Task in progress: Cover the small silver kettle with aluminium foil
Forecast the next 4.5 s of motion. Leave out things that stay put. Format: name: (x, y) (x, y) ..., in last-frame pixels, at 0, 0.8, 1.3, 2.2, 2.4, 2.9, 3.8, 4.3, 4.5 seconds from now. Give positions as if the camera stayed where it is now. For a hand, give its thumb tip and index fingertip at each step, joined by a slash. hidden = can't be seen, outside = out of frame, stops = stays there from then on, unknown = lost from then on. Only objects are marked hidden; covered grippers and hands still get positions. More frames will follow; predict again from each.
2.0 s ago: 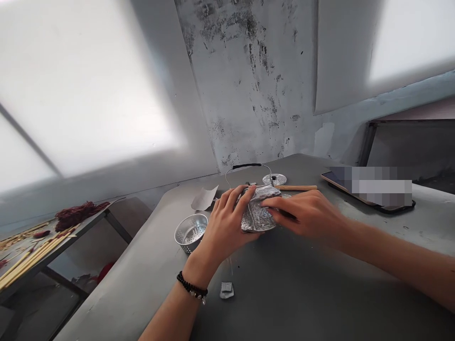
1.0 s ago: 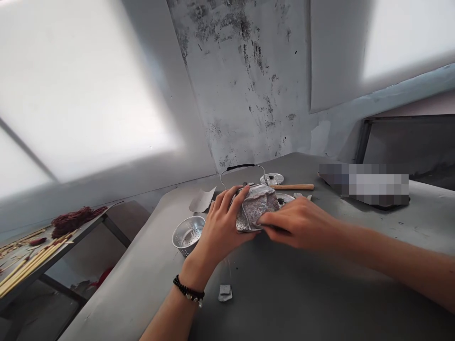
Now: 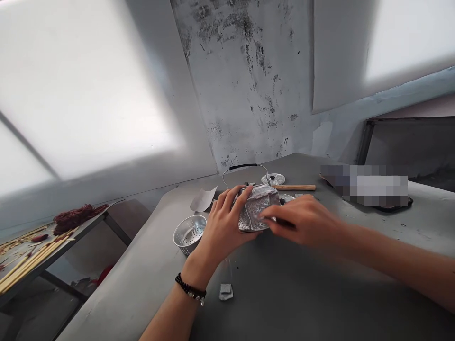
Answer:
right hand: (270, 217)/(266, 220) (268, 223)/(265, 227) (268, 221)/(263, 224) (269, 222)/(268, 228) (269, 229)/(267, 235) (268, 226)/(265, 230) (270, 224)/(270, 229) (269, 224)/(267, 228) (271, 226)/(273, 234)

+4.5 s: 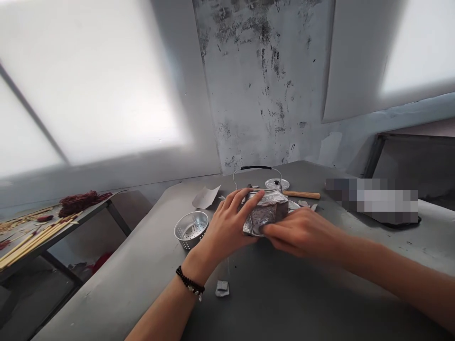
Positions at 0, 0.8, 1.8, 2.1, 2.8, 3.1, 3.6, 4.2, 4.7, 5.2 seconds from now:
small silver kettle with foil: (257, 212) (254, 210) (248, 205) (252, 207) (248, 208) (242, 207) (242, 205) (239, 210) (240, 216) (238, 212)
left hand: (256, 233)/(263, 194) (264, 232)/(259, 190) (255, 227)/(246, 184) (256, 229)/(254, 187) (262, 233)/(259, 191) (259, 228)/(250, 190) (242, 202)/(235, 183) (240, 202)/(239, 191) (239, 199)/(246, 196) (237, 196)/(244, 194)
right hand: (272, 230)/(273, 237) (273, 221)/(271, 226) (274, 209)/(276, 212) (273, 205)/(271, 208) unknown

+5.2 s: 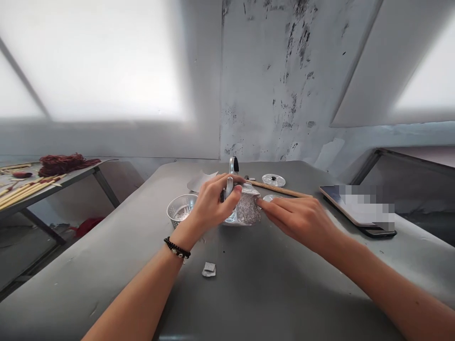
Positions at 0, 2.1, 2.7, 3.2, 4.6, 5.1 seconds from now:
small silver kettle with foil: (238, 203) (245, 197) (248, 198) (249, 201) stops
left hand: (240, 186)/(246, 185) (254, 175)/(263, 183) (259, 177)/(263, 187) (264, 178)/(269, 186) (266, 179)/(270, 187) (266, 182)/(270, 189)
right hand: (269, 210)/(260, 210) (287, 205)/(276, 205) (282, 210)/(276, 207) (278, 211)/(271, 212) (274, 213)/(270, 218) (282, 212)/(277, 215)

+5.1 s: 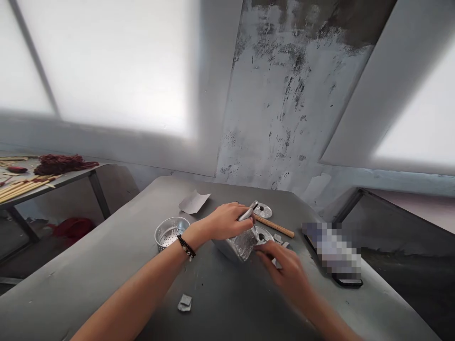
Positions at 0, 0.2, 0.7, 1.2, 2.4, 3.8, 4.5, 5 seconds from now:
small silver kettle with foil: (235, 239) (236, 239) (235, 240) (234, 239) (238, 240) (239, 244) (244, 247) (244, 245)
left hand: (251, 221)/(254, 226) (251, 222)/(255, 227) (252, 223)/(255, 229) (251, 223)/(254, 229) (257, 228)/(255, 235) (260, 228)/(258, 235) (264, 230)/(256, 241) (264, 230)/(262, 238)
right hand: (262, 252)/(257, 254) (253, 256)/(249, 260) (254, 258)/(253, 266) (254, 256)/(250, 257) (255, 254)/(254, 260) (256, 258)/(252, 251) (256, 249)/(256, 245) (255, 251)/(256, 251)

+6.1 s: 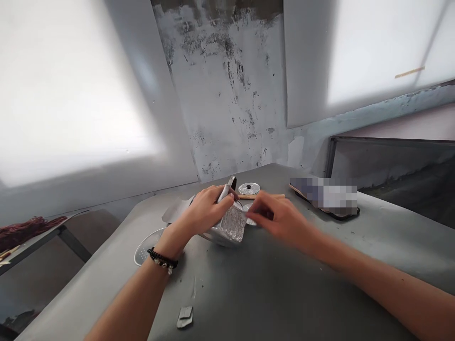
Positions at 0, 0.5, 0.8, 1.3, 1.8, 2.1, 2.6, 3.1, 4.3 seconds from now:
left hand: (233, 196)/(239, 204) (232, 196)/(238, 204) (234, 198)/(240, 207) (232, 197)/(234, 208) (233, 200)/(237, 207) (234, 200)/(238, 207) (234, 199)/(237, 208) (239, 201)/(238, 212) (242, 201)/(235, 213)
right hand: (247, 215)/(255, 219) (245, 217)/(251, 220) (243, 222)/(250, 222) (242, 218)/(251, 217) (240, 223)/(251, 224) (240, 225)/(250, 226) (244, 211)/(253, 213) (240, 222)/(246, 223) (238, 225)/(252, 222)

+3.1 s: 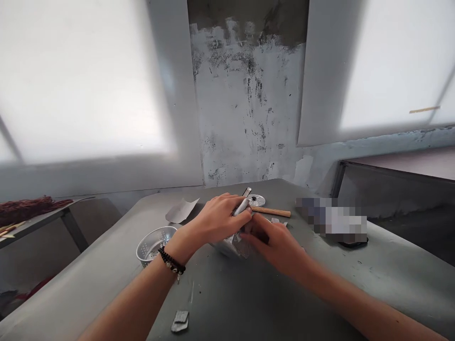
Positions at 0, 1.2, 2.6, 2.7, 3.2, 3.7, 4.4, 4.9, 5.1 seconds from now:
left hand: (249, 210)/(245, 221) (251, 210)/(242, 221) (242, 199)/(242, 214) stops
right hand: (246, 231)/(251, 233) (245, 233)/(259, 233) (245, 221)/(255, 222) (245, 217)/(254, 218) (245, 217)/(255, 218) (242, 226)/(252, 225) (244, 223)/(253, 225) (247, 217)/(255, 216) (247, 219)/(255, 221)

